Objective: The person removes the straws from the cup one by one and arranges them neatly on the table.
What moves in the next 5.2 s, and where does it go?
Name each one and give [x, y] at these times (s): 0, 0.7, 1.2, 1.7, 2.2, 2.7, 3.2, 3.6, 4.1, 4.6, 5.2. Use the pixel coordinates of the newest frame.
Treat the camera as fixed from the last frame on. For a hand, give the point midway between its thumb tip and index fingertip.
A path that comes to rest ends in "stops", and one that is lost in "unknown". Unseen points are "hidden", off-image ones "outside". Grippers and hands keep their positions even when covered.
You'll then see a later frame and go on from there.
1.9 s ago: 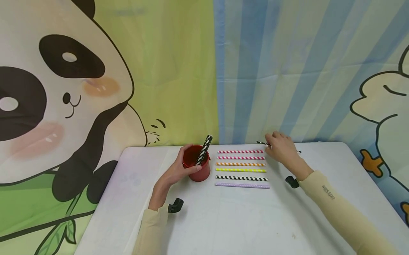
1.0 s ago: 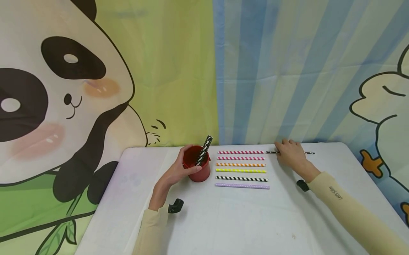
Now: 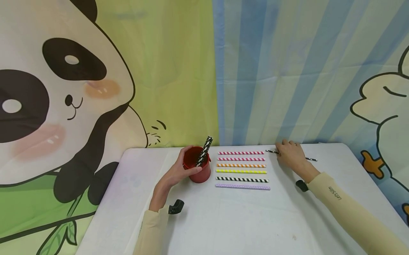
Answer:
right hand: [278, 153] [279, 154] [280, 155] [280, 155] [278, 156] [270, 154] [258, 153] [241, 153] [223, 153] [209, 153] [205, 152]

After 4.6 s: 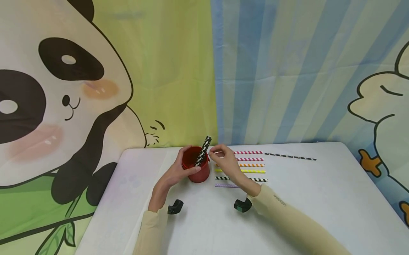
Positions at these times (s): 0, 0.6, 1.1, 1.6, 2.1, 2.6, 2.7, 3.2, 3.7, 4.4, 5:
black straw with tiny white dots: [205, 152] [205, 152] [205, 151] [209, 146] [215, 140] [228, 133] [235, 130] [265, 140] [284, 157] [291, 162] [291, 163]
right hand: [208, 153] [204, 152] [205, 150] [210, 144] [217, 137] [233, 127] [240, 125] [260, 138] [274, 156] [280, 161] [280, 161]

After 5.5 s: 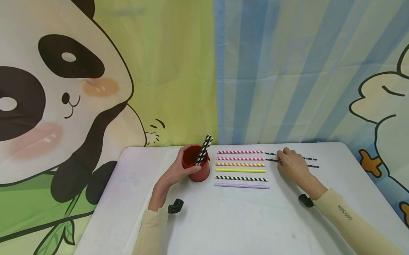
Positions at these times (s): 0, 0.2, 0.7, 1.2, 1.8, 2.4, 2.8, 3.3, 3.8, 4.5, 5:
black and white striped straw: hidden hidden hidden hidden [205, 151] [205, 151] [205, 151] [206, 148] [213, 141] [248, 137] [276, 153]
right hand: [281, 162] [280, 162] [273, 159] [255, 158] [227, 155] [207, 150] [205, 151] [207, 146] [215, 136] [250, 132] [267, 150]

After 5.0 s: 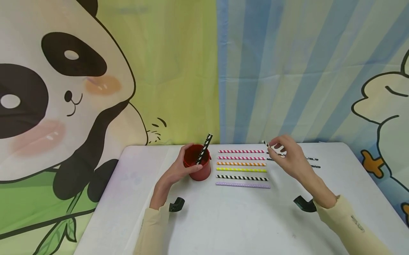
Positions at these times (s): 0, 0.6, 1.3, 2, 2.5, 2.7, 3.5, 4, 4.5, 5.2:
black and white striped straw: [278, 153] [291, 163] [294, 166] stops
right hand: [268, 150] [278, 163] [282, 165] [282, 166] [279, 164] [278, 163] [253, 162] [237, 157] [219, 152] [206, 150]

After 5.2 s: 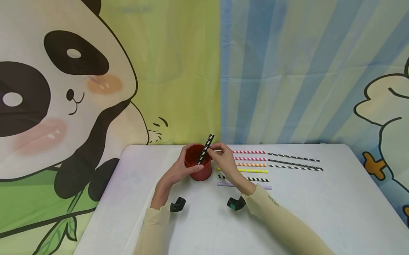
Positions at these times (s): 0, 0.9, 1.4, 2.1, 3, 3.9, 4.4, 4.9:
plain black straw: [206, 149] [206, 149] [208, 145] [215, 139] [237, 139] [263, 156] [278, 163] [289, 168]
right hand: [207, 150] [206, 148] [209, 143] [217, 135] [240, 136] [252, 151] [266, 161] [279, 168]

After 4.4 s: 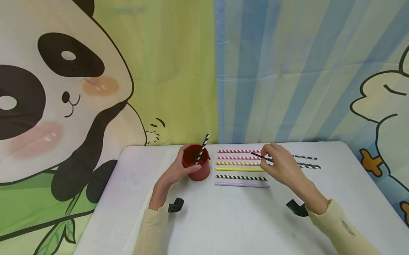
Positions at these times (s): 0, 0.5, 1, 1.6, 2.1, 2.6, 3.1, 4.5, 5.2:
plain black straw: [275, 161] [286, 166] [291, 170] [295, 172] stops
right hand: [263, 160] [276, 166] [281, 170] [284, 171] [284, 172] [284, 171] [283, 170] [245, 160] [216, 154]

